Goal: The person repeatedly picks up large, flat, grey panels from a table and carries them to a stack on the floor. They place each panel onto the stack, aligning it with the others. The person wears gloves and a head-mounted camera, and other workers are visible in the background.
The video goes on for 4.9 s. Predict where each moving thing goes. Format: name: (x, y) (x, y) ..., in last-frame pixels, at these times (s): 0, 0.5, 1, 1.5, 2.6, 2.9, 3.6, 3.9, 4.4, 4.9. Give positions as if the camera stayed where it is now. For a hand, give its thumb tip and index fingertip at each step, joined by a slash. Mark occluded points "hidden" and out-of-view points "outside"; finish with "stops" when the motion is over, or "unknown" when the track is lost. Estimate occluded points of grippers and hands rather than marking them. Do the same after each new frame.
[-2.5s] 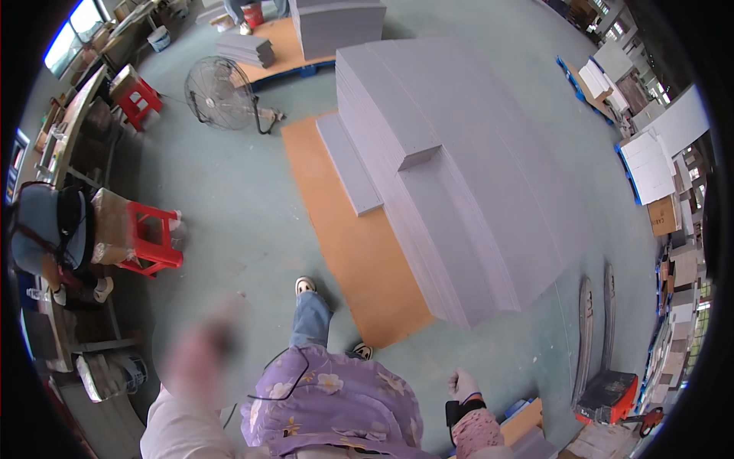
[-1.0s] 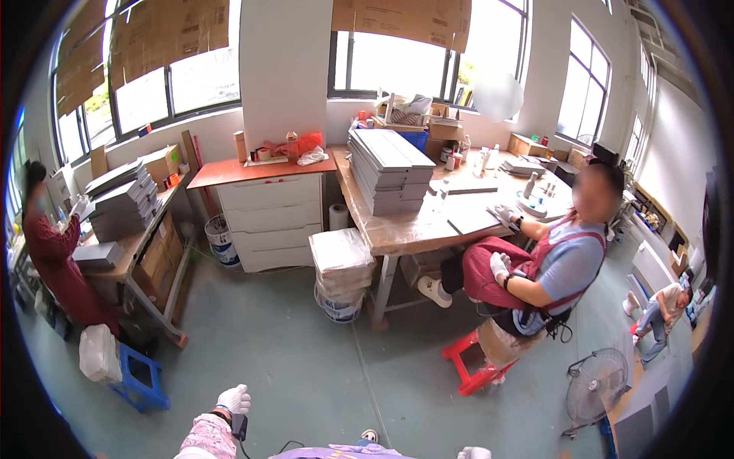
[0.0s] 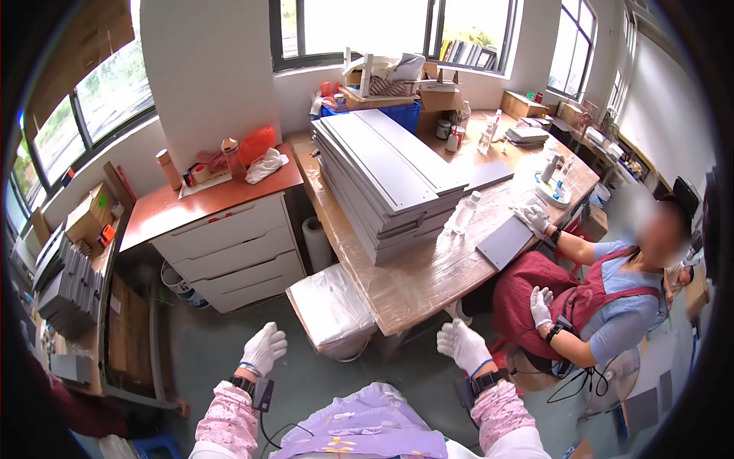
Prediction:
bunch of long grey panels: (369, 163) (369, 163) (376, 160) (369, 160) (372, 171) (371, 174) (366, 194) (354, 217) (326, 265) (327, 269)
left hand: (274, 326)/(273, 335) (355, 204)/(350, 212) (388, 192)/(361, 206) (378, 182)/(356, 209) (367, 187)/(362, 198) (363, 194)/(363, 202) (354, 220)/(357, 232) (329, 236)/(337, 248) (286, 284)/(298, 292) (257, 324)/(276, 332)
right hand: (462, 321)/(449, 328) (431, 203)/(416, 217) (434, 203)/(423, 207) (425, 212)/(417, 215) (450, 213)/(437, 230) (428, 220)/(419, 234) (398, 213)/(385, 222) (377, 244)/(369, 248) (346, 283)/(341, 283) (366, 251)/(357, 254)

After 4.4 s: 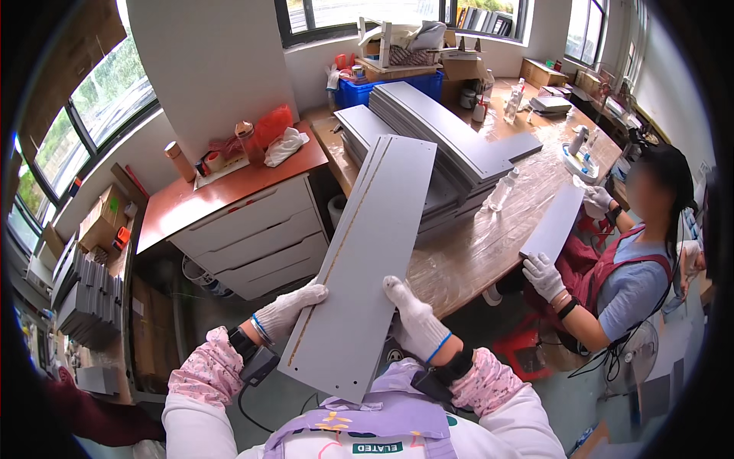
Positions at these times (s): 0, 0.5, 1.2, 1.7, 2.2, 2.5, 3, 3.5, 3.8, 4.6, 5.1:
bunch of long grey panels: (367, 258) (368, 263) (341, 254) (345, 238) (347, 223) (345, 229) (329, 215) (283, 282) (252, 333) outside hidden
left hand: (326, 286)/(338, 290) (297, 334)/(316, 337) (243, 329)/(277, 318) (233, 310)/(258, 302) (240, 308)/(261, 306) (243, 309)/(268, 311) (234, 299)/(259, 300) (194, 289)/(214, 297) (193, 275)/(207, 283) (439, 422)/(438, 420) outside
right hand: (392, 277)/(383, 275) (413, 240)/(399, 242) (389, 234)/(379, 239) (408, 209)/(402, 217) (404, 136)/(421, 151) (424, 153)/(414, 131) (398, 128)/(409, 140) (437, 222)/(427, 245) (441, 374)/(427, 372) unknown

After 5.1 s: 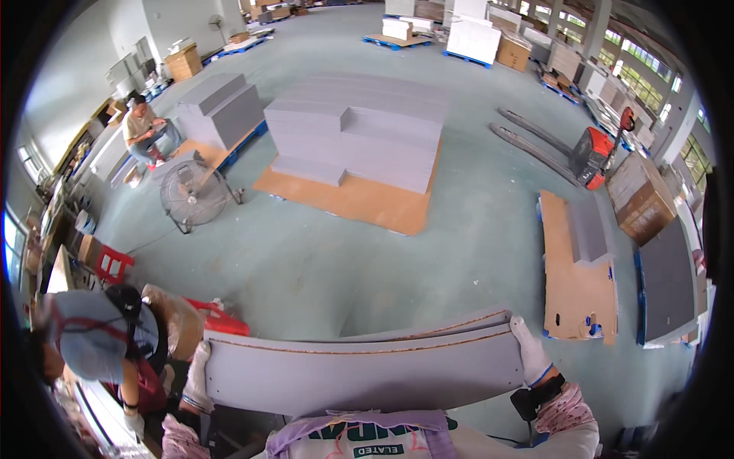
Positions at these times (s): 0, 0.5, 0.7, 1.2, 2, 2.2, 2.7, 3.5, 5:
bunch of long grey panels: (365, 371) (392, 218) (399, 168) (397, 137) (401, 143) (400, 143) (397, 147) (388, 143) (387, 153)
left hand: (205, 343)/(225, 341) (278, 171)/(288, 185) (297, 136)/(306, 149) (329, 117)/(332, 125) (352, 121)/(353, 131) (352, 122)/(348, 128) (365, 136)/(366, 142) (352, 133)/(354, 142) (375, 161)/(370, 160)
right hand: (519, 318)/(499, 327) (519, 223)/(502, 240) (501, 168)/(489, 184) (467, 138)/(461, 154) (462, 151)/(456, 162) (462, 153)/(457, 164) (463, 152)/(459, 164) (453, 150)/(449, 162) (442, 167)/(435, 167)

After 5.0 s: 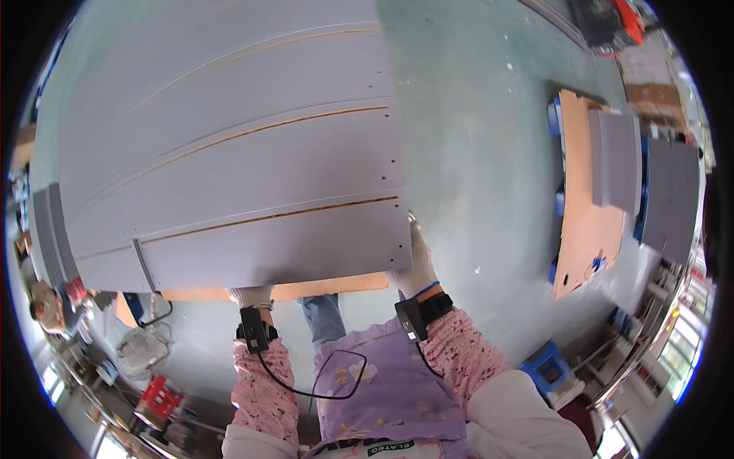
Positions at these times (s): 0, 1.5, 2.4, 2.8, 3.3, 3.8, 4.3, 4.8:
bunch of long grey panels: (273, 247) (255, 251) (270, 242) (261, 225) (257, 214) (262, 202) (265, 194) (265, 207)
left hand: (265, 259)/(253, 253) (204, 272)/(226, 258) (188, 271)/(200, 255) (181, 259)/(188, 251) (167, 253)/(195, 254) (184, 236)/(195, 247) (204, 230)/(226, 239) (196, 242)/(221, 247)
right hand: (410, 226)/(395, 227) (371, 198)/(371, 187) (415, 227)/(398, 220) (426, 213)/(405, 209) (439, 195)/(420, 195) (451, 180)/(432, 197) (436, 177)/(440, 179) (445, 183)/(430, 191)

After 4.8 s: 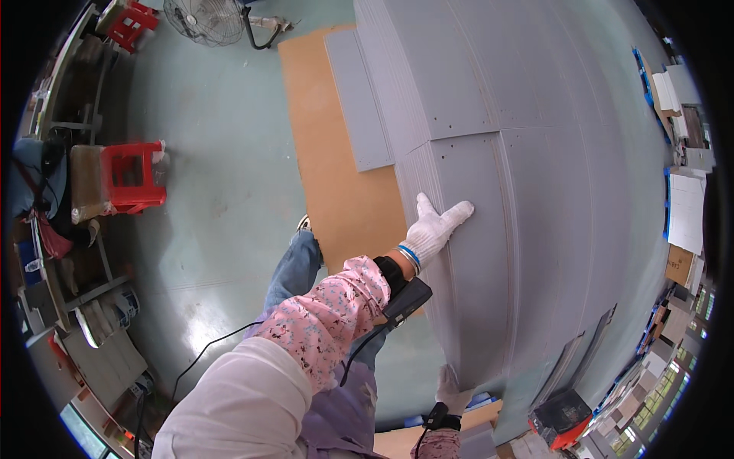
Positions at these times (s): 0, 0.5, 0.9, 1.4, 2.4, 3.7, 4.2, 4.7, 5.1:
left hand: (469, 207)/(425, 198) (474, 223)/(438, 200) (327, 282)/(325, 284) (225, 405)/(234, 408) (214, 449)/(218, 452) (162, 421)/(163, 422) (165, 420)/(164, 418) (162, 428)/(162, 427) (146, 413)/(145, 412)
right hand: (480, 376)/(467, 364) (474, 378)/(462, 366) (490, 365)/(472, 358) (460, 342)/(456, 359) (57, 319)/(63, 315) unknown

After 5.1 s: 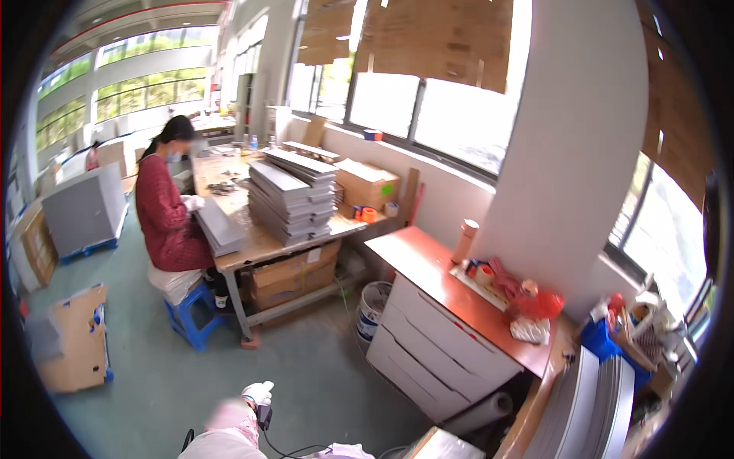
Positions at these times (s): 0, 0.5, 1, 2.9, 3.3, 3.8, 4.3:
single long grey panel: (622, 413) (622, 413) (609, 435) (439, 427) (389, 423) (346, 429) (355, 436)
left hand: (266, 384)/(265, 390) (274, 366)/(270, 374) (312, 375)/(305, 379) (334, 395)/(342, 386) (289, 368)/(296, 352) (273, 376)/(279, 346) (291, 380)/(295, 360)

